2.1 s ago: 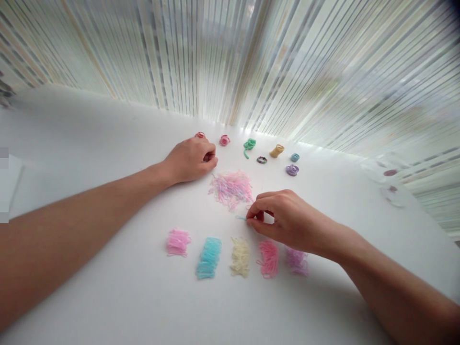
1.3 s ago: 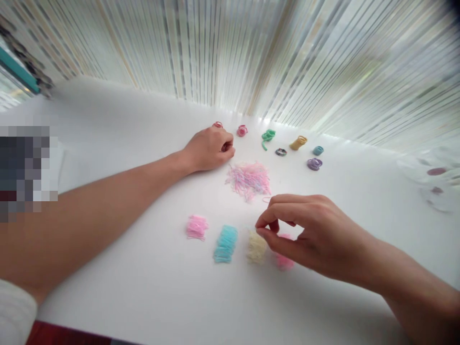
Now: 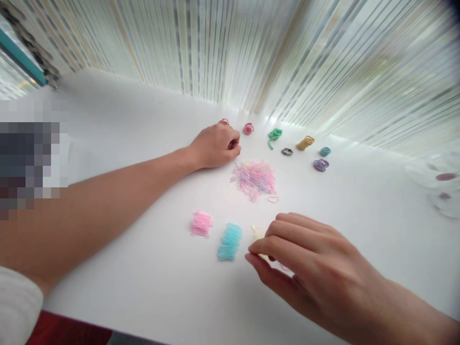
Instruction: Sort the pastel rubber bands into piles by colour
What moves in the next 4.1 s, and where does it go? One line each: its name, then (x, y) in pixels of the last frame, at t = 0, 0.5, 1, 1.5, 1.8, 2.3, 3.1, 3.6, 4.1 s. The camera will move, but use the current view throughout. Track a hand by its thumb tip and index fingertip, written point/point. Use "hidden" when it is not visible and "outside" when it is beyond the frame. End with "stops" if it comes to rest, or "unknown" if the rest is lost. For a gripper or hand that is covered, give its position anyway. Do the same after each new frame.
pink rubber band: (272, 199) (272, 199) (272, 199) (272, 198) (272, 200) (265, 211) (260, 202) (266, 203) (291, 200)
right hand: (257, 250)/(255, 266) (292, 195)/(290, 199) (282, 200)/(278, 200) (283, 201)/(279, 204) (282, 203)/(280, 208) (278, 212)/(277, 217) (264, 210)/(267, 211) (273, 210)/(270, 211) (296, 204)/(294, 205)

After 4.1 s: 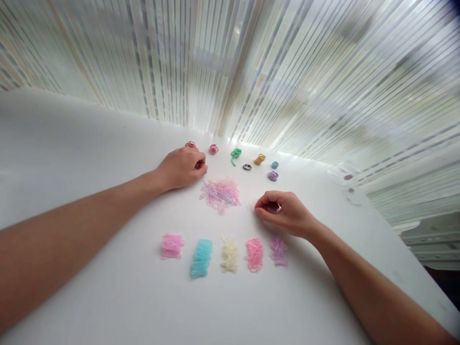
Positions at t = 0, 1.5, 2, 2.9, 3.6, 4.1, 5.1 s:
pink rubber band: (254, 210) (250, 210) (249, 212) (249, 214) (250, 213) (250, 212) (258, 241)
right hand: (259, 213)/(258, 214) (255, 214)/(256, 218) (255, 214)/(255, 219) (254, 216)/(254, 217) (255, 214)/(255, 219) (255, 214)/(256, 218) (263, 245)/(263, 249)

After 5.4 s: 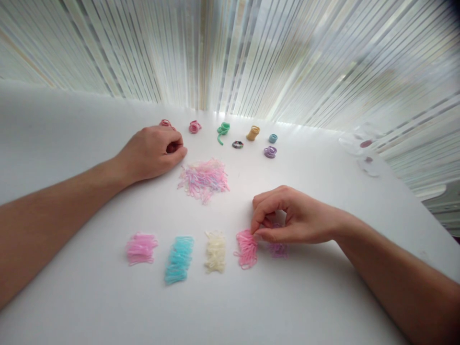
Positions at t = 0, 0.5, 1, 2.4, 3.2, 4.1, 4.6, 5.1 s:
pink rubber band: hidden hidden hidden hidden hidden (227, 187) (229, 199) (224, 203)
right hand: (257, 239)/(257, 243) (255, 201)/(262, 208) (256, 187)/(258, 196) (252, 189)/(257, 198) (235, 197)/(233, 191) (235, 189)/(231, 192) (236, 199)/(235, 204) (235, 203)/(233, 204)

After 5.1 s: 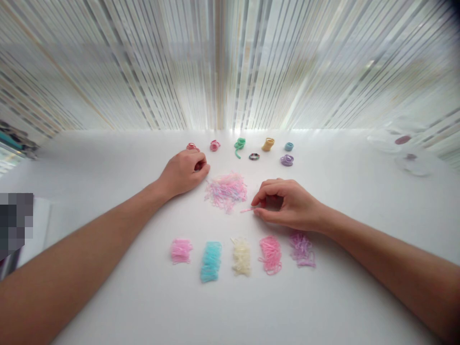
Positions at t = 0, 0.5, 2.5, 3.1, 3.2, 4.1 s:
pink rubber band: (247, 211) (248, 210) (252, 197) (251, 201) stops
right hand: (257, 211)/(255, 212) (257, 209)/(258, 214) (255, 202)/(256, 196) (255, 202)/(257, 200) (255, 201)/(257, 200) (251, 203)/(257, 206)

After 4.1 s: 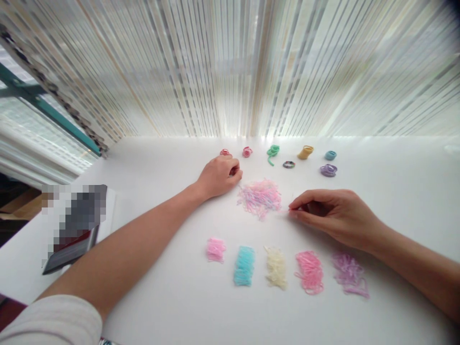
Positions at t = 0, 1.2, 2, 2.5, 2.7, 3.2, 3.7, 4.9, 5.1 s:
pink rubber band: (285, 211) (287, 213) (287, 218) (292, 220) (293, 221) (307, 245) (308, 251) stops
right hand: (288, 211)/(292, 215) (289, 214)/(291, 218) (290, 220)/(292, 222) (293, 224)/(297, 224) (294, 225)/(298, 225) (319, 247)/(318, 249) (320, 254)/(314, 255) (323, 246)/(325, 255) (322, 248)/(325, 258)

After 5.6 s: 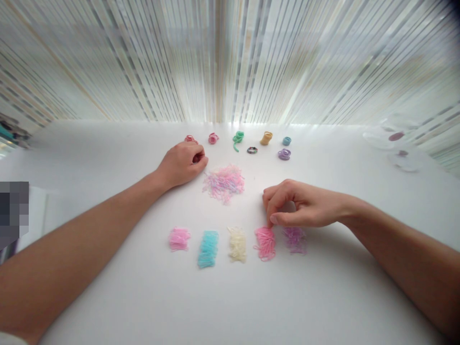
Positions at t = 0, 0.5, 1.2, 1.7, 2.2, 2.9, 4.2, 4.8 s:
right hand: (273, 225)/(276, 234) (271, 225)/(274, 231) (266, 221)/(274, 227) (265, 220)/(275, 227) (264, 222)/(275, 226) (261, 220)/(274, 222) (241, 193)/(243, 196) (240, 190)/(249, 195)

